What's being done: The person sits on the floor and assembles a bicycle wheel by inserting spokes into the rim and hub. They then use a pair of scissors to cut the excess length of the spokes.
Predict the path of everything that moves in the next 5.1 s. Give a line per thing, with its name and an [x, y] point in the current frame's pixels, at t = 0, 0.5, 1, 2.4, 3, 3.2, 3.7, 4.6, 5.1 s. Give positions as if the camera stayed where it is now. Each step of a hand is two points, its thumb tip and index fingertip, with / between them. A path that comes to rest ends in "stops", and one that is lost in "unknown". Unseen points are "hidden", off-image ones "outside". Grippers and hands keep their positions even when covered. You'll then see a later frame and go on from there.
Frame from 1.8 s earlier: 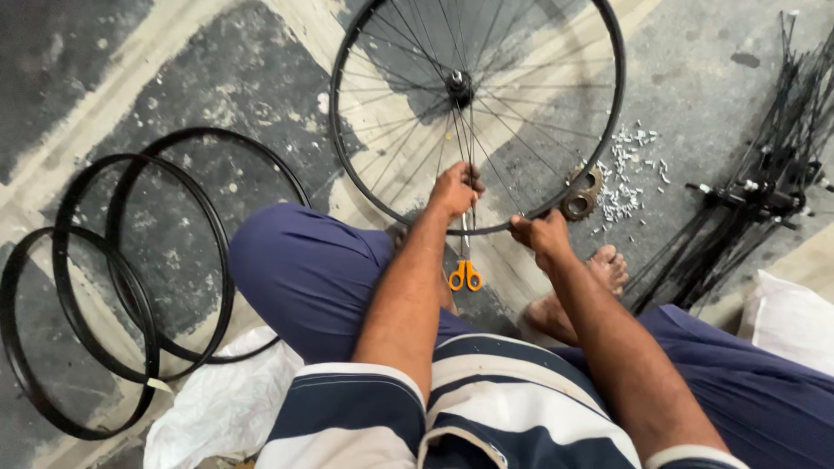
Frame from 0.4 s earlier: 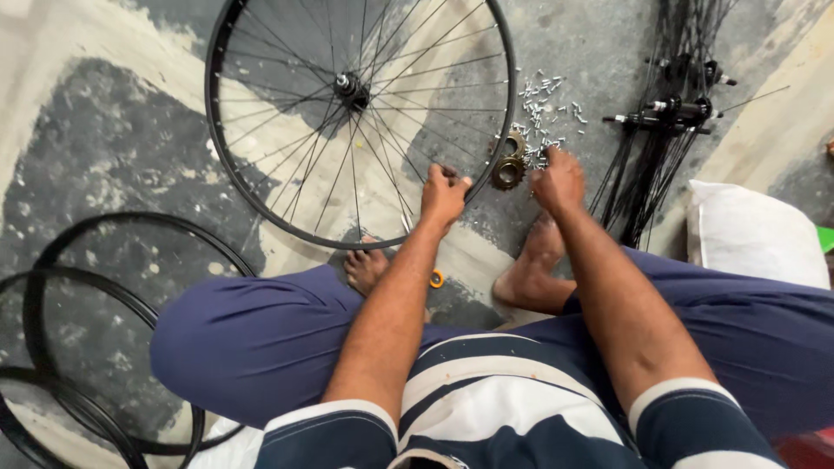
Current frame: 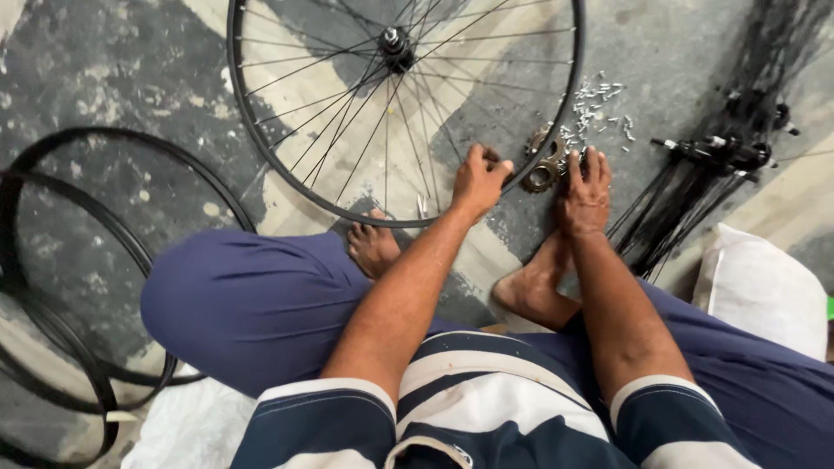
left hand: [511, 161]/[496, 154] [512, 164]/[499, 159] [518, 164]/[508, 156] [529, 156]/[514, 150] [528, 155]/[513, 150] [529, 154]/[513, 150] [527, 153]/[521, 143] [522, 170]/[531, 164] [531, 186]/[524, 173]
right hand: [568, 191]/[573, 150] [601, 164]/[607, 160] [589, 180]/[585, 173] [553, 172]/[553, 171] [539, 172]/[540, 168] [540, 174]/[541, 168] [542, 167]/[544, 165] [537, 176]/[540, 173] [534, 180]/[535, 175]

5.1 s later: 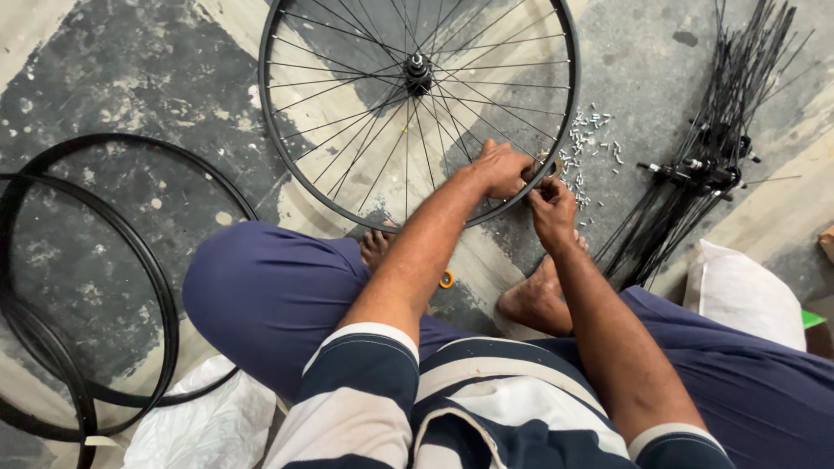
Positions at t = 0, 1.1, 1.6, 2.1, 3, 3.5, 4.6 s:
left hand: [530, 192]/[522, 180] [519, 180]/[522, 180] [523, 180]/[524, 179] [525, 178]/[524, 178] [526, 176]/[523, 176] [478, 160]/[451, 141] [513, 169]/[503, 161]

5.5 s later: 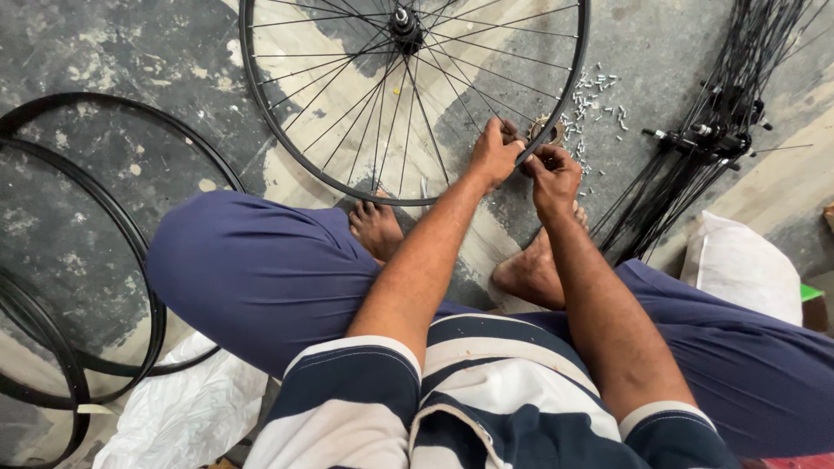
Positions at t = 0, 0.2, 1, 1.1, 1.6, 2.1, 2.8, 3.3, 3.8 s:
left hand: [520, 141]/[510, 130] [511, 132]/[507, 113] [523, 144]/[534, 122] [522, 150]/[531, 129] [523, 153]/[526, 131] [525, 157]/[526, 136] [509, 171]/[511, 163] [512, 165]/[512, 162] [512, 165]/[508, 159]
right hand: [528, 156]/[532, 151] [528, 155]/[533, 149] [528, 159]/[536, 153] [523, 162]/[531, 156] [522, 164]/[527, 157] [524, 168]/[531, 158] [520, 179]/[527, 170] stops

